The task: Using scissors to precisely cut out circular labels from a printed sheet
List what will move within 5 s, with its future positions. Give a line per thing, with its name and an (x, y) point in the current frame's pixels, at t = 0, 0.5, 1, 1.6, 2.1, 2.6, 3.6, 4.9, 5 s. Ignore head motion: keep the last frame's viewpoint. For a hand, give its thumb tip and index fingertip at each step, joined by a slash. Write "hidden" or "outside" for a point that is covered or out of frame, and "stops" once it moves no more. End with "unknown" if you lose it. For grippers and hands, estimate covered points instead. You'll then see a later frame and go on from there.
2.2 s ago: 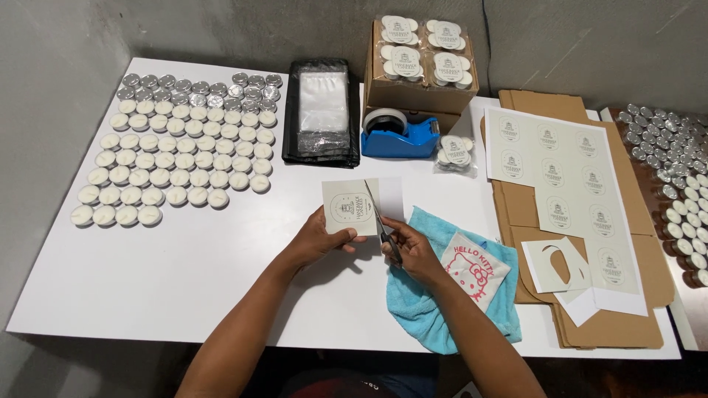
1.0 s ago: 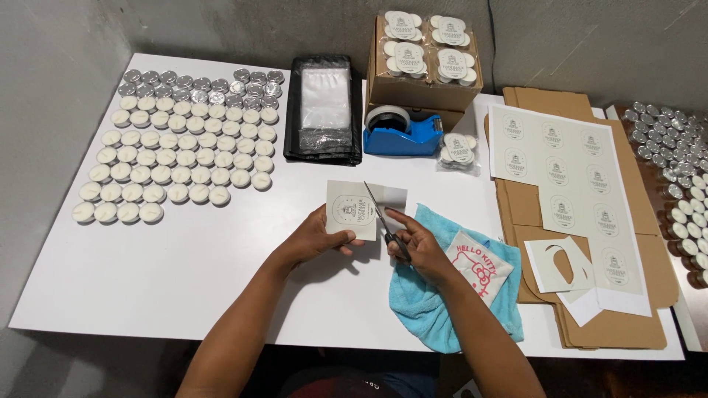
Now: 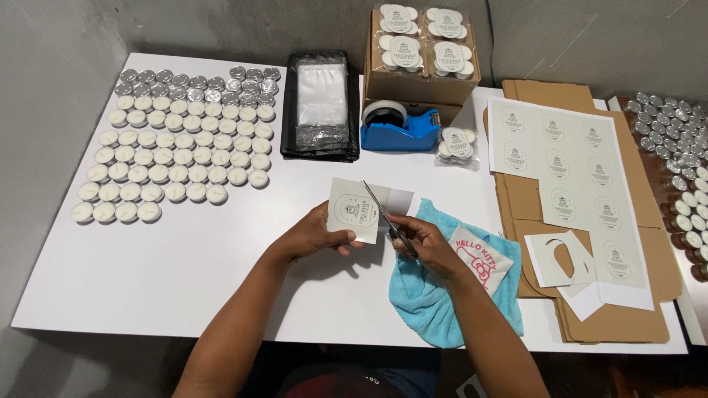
single printed label piece: (356, 210) (356, 191) (358, 195) (359, 197) stops
left hand: (357, 237)/(356, 216) (347, 206)/(324, 184) (355, 213)/(343, 194) (356, 215)/(346, 193) (356, 215)/(347, 192) (354, 215)/(347, 191) stops

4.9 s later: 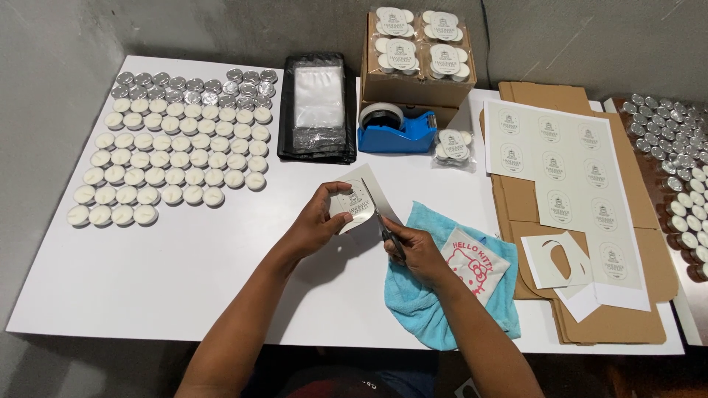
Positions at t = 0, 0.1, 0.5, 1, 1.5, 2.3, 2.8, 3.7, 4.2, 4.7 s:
single printed label piece: (354, 201) (354, 201) (354, 202) (353, 203) (356, 201) (367, 210) (367, 211) (364, 215) (366, 208) (365, 208)
left hand: (350, 216)/(350, 190) (349, 215)/(348, 190) (348, 216)/(349, 190) (350, 216)/(351, 189) (349, 215)/(350, 185) (361, 232)/(357, 195) (361, 234)/(357, 198) (360, 238)/(360, 201) (357, 216)/(333, 185) (358, 214)/(339, 183)

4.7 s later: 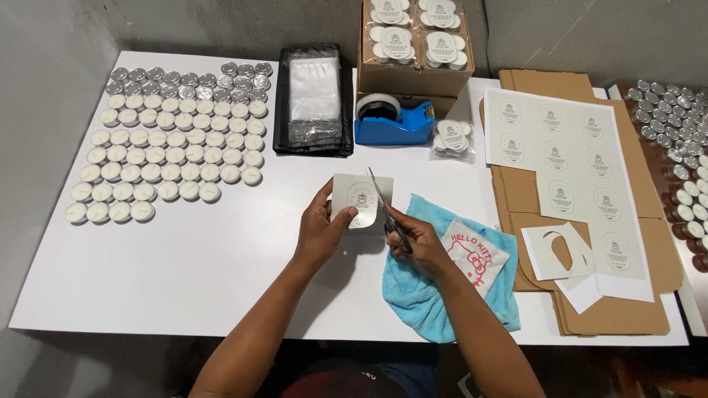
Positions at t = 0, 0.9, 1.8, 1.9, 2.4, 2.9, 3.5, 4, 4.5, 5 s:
left hand: (353, 208)/(335, 178) (350, 212)/(331, 174) (350, 215)/(331, 171) (350, 216)/(331, 171) (347, 217)/(329, 171) (346, 217)/(330, 169) (344, 219)/(332, 172) (342, 211)/(326, 170) (348, 220)/(335, 197) (353, 219)/(341, 191)

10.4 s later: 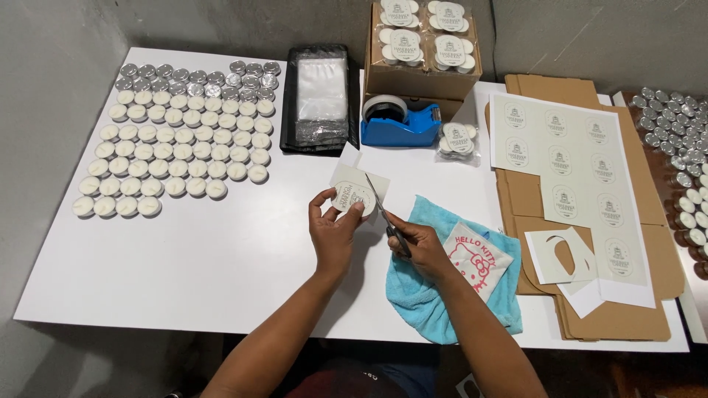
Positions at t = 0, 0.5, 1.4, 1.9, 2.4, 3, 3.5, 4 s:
left hand: (360, 205)/(335, 191) (365, 208)/(333, 181) (364, 212)/(332, 179) (368, 214)/(350, 182) (368, 211)/(350, 176) (365, 213)/(351, 173) (351, 207)/(337, 174) (363, 206)/(351, 178)

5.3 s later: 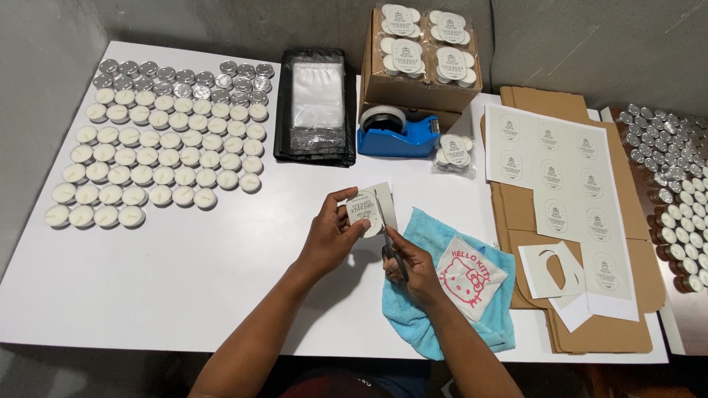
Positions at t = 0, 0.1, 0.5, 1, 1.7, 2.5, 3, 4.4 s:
single printed label piece: (367, 211) (366, 211) (368, 210) (366, 209) (369, 217) (370, 222) stops
left hand: (366, 224)/(355, 193) (366, 224)/(356, 193) (367, 224)/(356, 193) (365, 221)/(355, 191) (369, 230)/(361, 197) (367, 236)/(363, 205) (365, 240)/(364, 206) (363, 234)/(362, 206)

